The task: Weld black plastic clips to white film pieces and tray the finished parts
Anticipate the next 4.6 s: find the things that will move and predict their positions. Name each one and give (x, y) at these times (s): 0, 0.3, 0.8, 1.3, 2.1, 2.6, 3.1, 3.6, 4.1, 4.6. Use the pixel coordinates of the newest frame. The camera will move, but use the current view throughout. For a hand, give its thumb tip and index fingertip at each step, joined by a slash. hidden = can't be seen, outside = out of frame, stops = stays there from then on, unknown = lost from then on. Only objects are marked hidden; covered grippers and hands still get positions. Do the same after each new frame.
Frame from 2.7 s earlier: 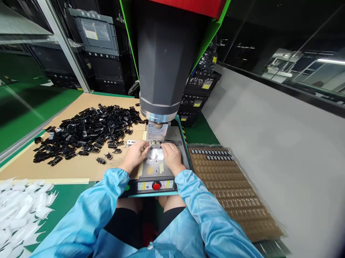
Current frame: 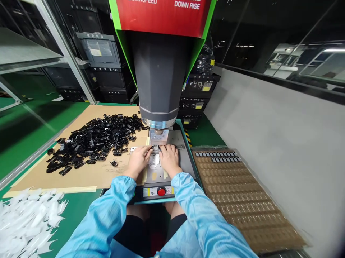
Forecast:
black plastic clip: (151, 148) (154, 148) (156, 148) hidden hidden (152, 149) (154, 148) (153, 180) (153, 185) (148, 187)
black plastic clip: (160, 148) (160, 148) (161, 148) hidden hidden (164, 148) (163, 147) (158, 180) (158, 185) (159, 187)
left hand: (152, 150)/(153, 148) (157, 152)/(158, 148) (136, 185)/(138, 168) (132, 190)/(135, 172) (135, 186)/(135, 172) (155, 152)/(151, 144) (158, 150)/(156, 147) (154, 185)/(154, 176) (154, 191)/(154, 181) (147, 187)/(151, 184)
right hand: (160, 152)/(160, 147) (160, 153)/(160, 146) (183, 177)/(180, 165) (186, 182)/(183, 172) (169, 165)/(169, 156) (161, 150)/(164, 143) (161, 148)/(162, 145) (156, 184)/(157, 175) (156, 188)/(158, 179) (161, 185)/(160, 176)

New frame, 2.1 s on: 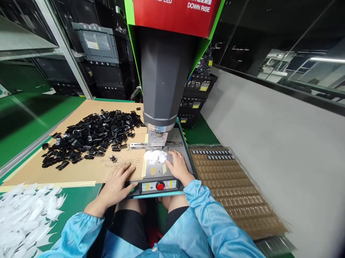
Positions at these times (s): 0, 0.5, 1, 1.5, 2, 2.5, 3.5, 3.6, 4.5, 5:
black plastic clip: hidden (152, 145) (154, 144) (153, 174) (154, 179) (150, 181) (150, 184) (150, 184) (154, 184) (136, 173)
black plastic clip: hidden (163, 145) (163, 143) (159, 173) (159, 177) (161, 179) (164, 182) (164, 184) (167, 184) (174, 163)
left hand: (135, 180)/(135, 167) (155, 148)/(151, 140) (158, 146)/(156, 143) (155, 179)/(154, 171) (155, 184)/(154, 175) (149, 180)/(152, 177) (148, 184)/(153, 180) (149, 184)/(153, 180) (156, 189)/(156, 181) (138, 179)/(137, 173)
right hand: (168, 161)/(168, 152) (160, 146)/(164, 139) (161, 145)/(162, 141) (157, 177)/(158, 169) (156, 182)/(159, 173) (162, 178)/(161, 171) (160, 187)/(160, 180) (159, 186)/(159, 182) (160, 183)/(160, 184) (174, 169)/(173, 161)

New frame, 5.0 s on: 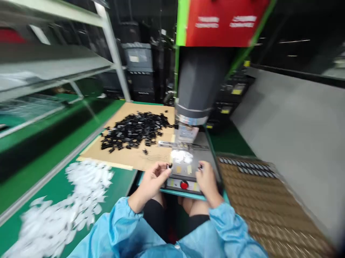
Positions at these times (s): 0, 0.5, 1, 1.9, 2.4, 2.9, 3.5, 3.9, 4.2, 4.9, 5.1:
black plastic clip: (169, 166) outside hidden hidden hidden hidden hidden hidden hidden hidden hidden
black plastic clip: (200, 167) (205, 152) (197, 159) (204, 155) stops
black plastic clip: (145, 151) (145, 151) (145, 151) (145, 151) (145, 151) (145, 151) (146, 150) (145, 151) (146, 151) (181, 145) (183, 146)
black plastic clip: hidden hidden hidden hidden hidden hidden hidden (153, 141) (158, 145) (206, 168) (206, 168)
white film piece: hidden hidden hidden (181, 157) (185, 147) hidden hidden hidden hidden hidden hidden
white film piece: hidden hidden hidden (192, 160) (188, 147) hidden hidden hidden hidden (188, 148) (188, 148)
left hand: (171, 170)/(169, 166) outside (97, 132)/(96, 126) (180, 160)/(180, 161) (185, 148)/(185, 148) (185, 152)/(185, 144) (153, 153)/(148, 146) (149, 151)/(144, 149) (147, 152)/(146, 150) (183, 147)/(183, 145) (184, 149)/(183, 147)
right hand: (201, 172)/(200, 165) (203, 155)/(204, 147) (196, 161)/(194, 158) (195, 162)/(193, 161) (189, 150)/(186, 146) (187, 154)/(186, 144) (171, 151)/(169, 146) (154, 143)/(153, 140) (160, 147)/(156, 144) (210, 173)/(203, 167) (211, 174)/(206, 168)

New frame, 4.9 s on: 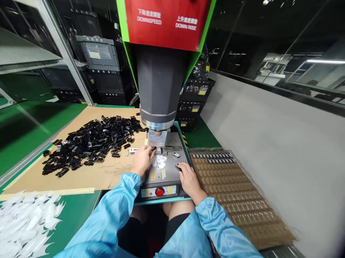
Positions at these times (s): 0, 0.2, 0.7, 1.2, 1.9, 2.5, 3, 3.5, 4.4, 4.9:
black plastic clip: (153, 148) (154, 149) (154, 148) (155, 149) (155, 150) (155, 150) (155, 150) (155, 150) (152, 165) (154, 181)
black plastic clip: (178, 168) (179, 168) (163, 151) (160, 150) (160, 150) (160, 150) (160, 150) (160, 150) (161, 164) (159, 180)
left hand: (154, 150)/(154, 148) (156, 152)/(154, 150) (153, 154)/(155, 150) (154, 154)/(155, 149) (127, 193)/(134, 171) (135, 189)/(134, 172) (150, 174)/(151, 171) (148, 159)/(146, 154) (154, 171)/(151, 165) (155, 186)/(153, 179)
right hand: (182, 172)/(176, 167) (183, 172)/(178, 167) (165, 153)/(163, 149) (160, 154)/(159, 147) (190, 188)/(185, 175) (183, 184)/(182, 173) (166, 175)/(164, 168) (166, 161)/(165, 156) (158, 169)/(160, 162) (158, 186)/(158, 176)

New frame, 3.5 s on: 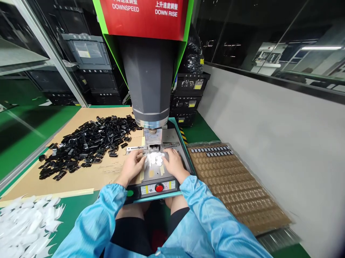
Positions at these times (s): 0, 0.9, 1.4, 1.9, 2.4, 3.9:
black plastic clip: (152, 147) (150, 162) (152, 177) (152, 178) (149, 180) (150, 182)
black plastic clip: (157, 147) (158, 161) (157, 176) (157, 177) (161, 177) (163, 179)
left hand: (145, 156)/(144, 152) (152, 168)/(149, 162) (153, 182)/(151, 175) (153, 183)/(151, 177) (148, 180)/(151, 174) (149, 181)/(150, 177)
right hand: (164, 157)/(163, 152) (156, 166)/(157, 159) (156, 182)/(156, 172) (155, 182)/(156, 174) (161, 177)/(160, 169) (162, 181)/(165, 180)

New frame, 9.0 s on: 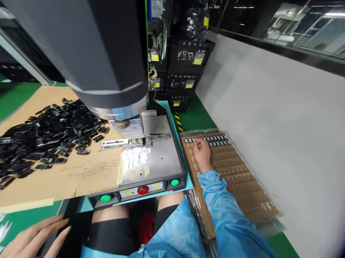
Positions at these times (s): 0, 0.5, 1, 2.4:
right hand: (194, 144)/(193, 141) (142, 164)/(142, 162) (148, 158)/(147, 158) (137, 148)/(135, 137)

